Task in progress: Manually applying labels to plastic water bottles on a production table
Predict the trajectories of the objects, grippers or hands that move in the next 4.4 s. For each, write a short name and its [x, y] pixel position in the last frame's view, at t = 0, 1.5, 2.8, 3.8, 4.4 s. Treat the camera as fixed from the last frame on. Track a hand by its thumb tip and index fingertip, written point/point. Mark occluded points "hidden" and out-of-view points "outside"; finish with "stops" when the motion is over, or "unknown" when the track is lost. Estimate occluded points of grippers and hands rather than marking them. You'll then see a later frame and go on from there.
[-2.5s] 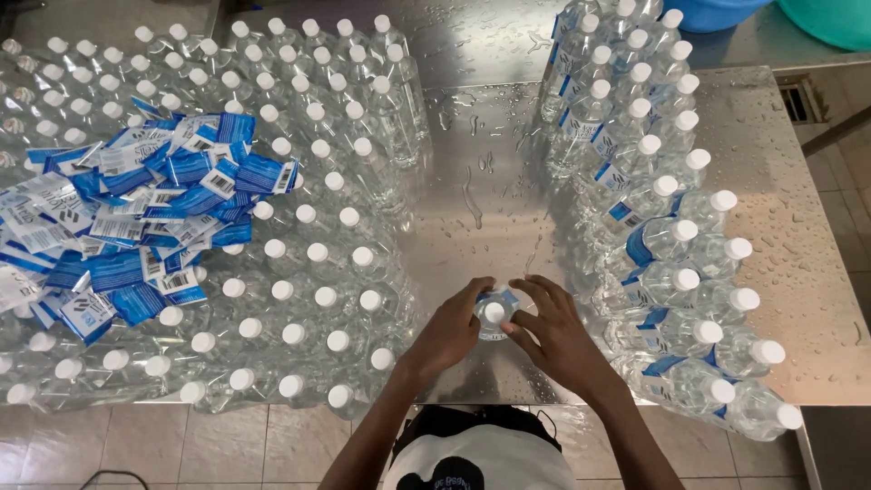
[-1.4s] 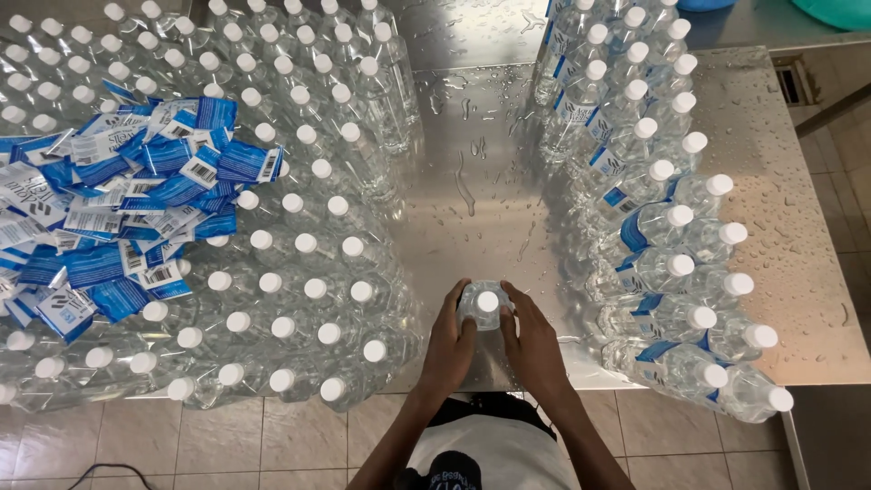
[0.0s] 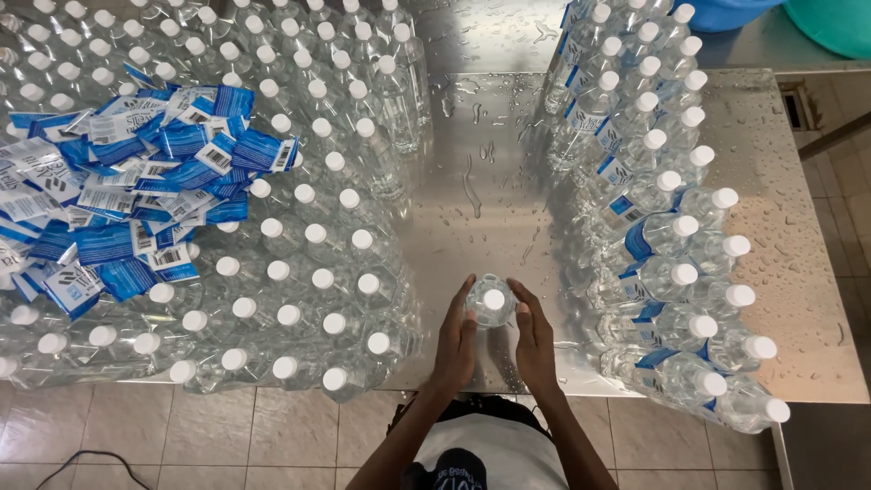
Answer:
clear water bottle with white cap: [491, 302] [480, 308] [582, 154] stops
clear water bottle with white cap: [384, 167] [384, 167] [384, 167] [468, 307] [488, 289]
left hand: [469, 313]/[471, 278] [455, 314]/[465, 310] unknown
right hand: [522, 305]/[512, 277] [475, 310]/[483, 290] [415, 139]/[425, 106] [457, 299]/[474, 285] [470, 286]/[480, 262]

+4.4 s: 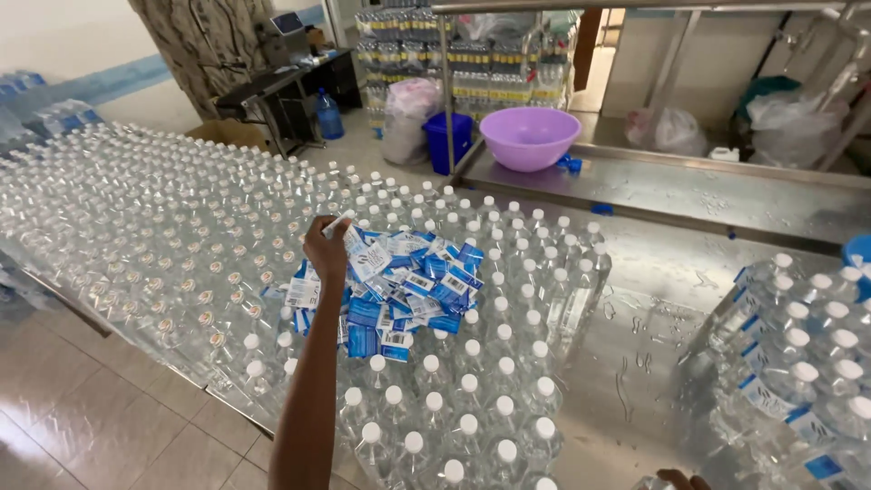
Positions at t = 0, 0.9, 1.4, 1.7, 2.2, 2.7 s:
clear water bottle with white cap: [656, 485] [682, 489] outside stops
blue and white label sleeve: [336, 226] outside outside outside outside outside
left hand: [350, 219]/[341, 221] outside/[673, 465] [681, 482]/outside [681, 476]/outside outside outside
right hand: [643, 468]/[652, 450] [702, 466]/outside outside outside outside outside

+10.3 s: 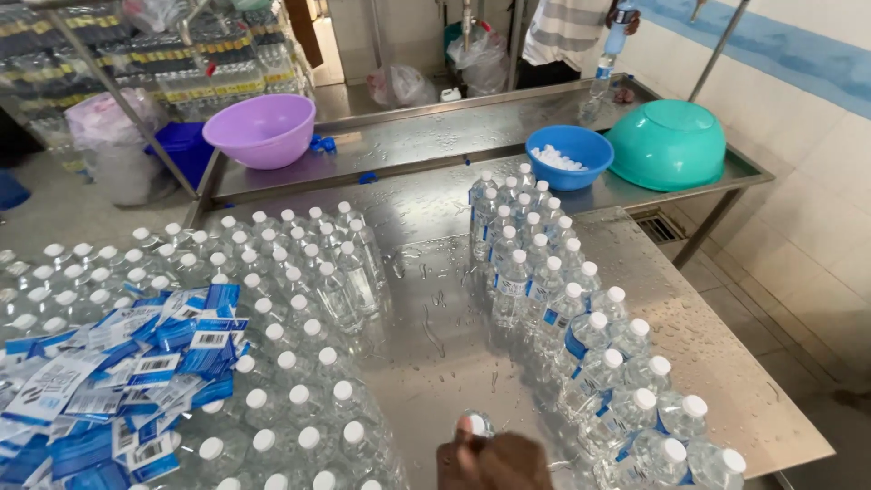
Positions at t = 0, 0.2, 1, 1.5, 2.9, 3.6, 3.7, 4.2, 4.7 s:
blue and white label sleeve: hidden [467, 477] [468, 465] outside outside outside outside [457, 486] [477, 477]
left hand: [451, 417]/[456, 467] [463, 423]/[458, 473] [456, 442]/[457, 442] [434, 447]/[453, 444] outside/[478, 485] outside outside [429, 469]/[452, 456] [465, 475]/[470, 430]

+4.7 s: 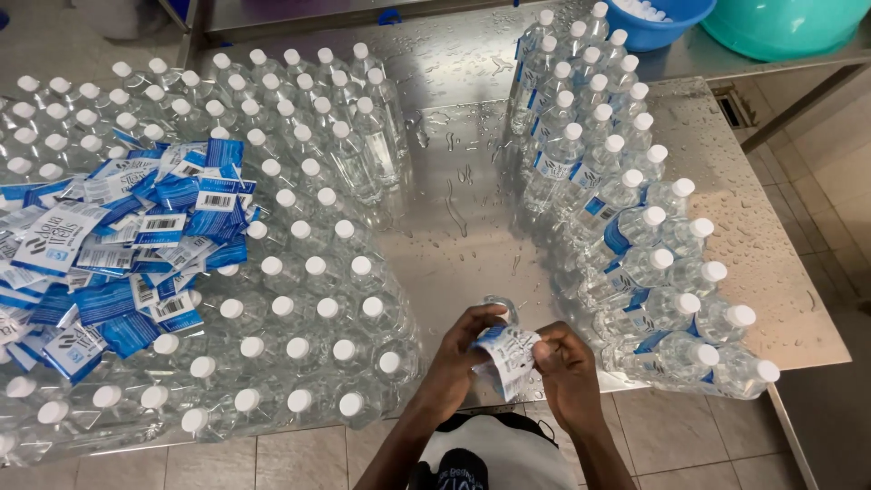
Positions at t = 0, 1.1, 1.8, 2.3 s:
blue and white label sleeve: [508, 358] [482, 366] [496, 311] [498, 311]
left hand: [496, 356]/[505, 314] [504, 340]/[514, 322] [480, 308]/[489, 279] [495, 295]/[497, 284]
right hand: [538, 346]/[539, 341] [506, 379]/[504, 334] [542, 330]/[513, 331] [535, 330]/[511, 334]

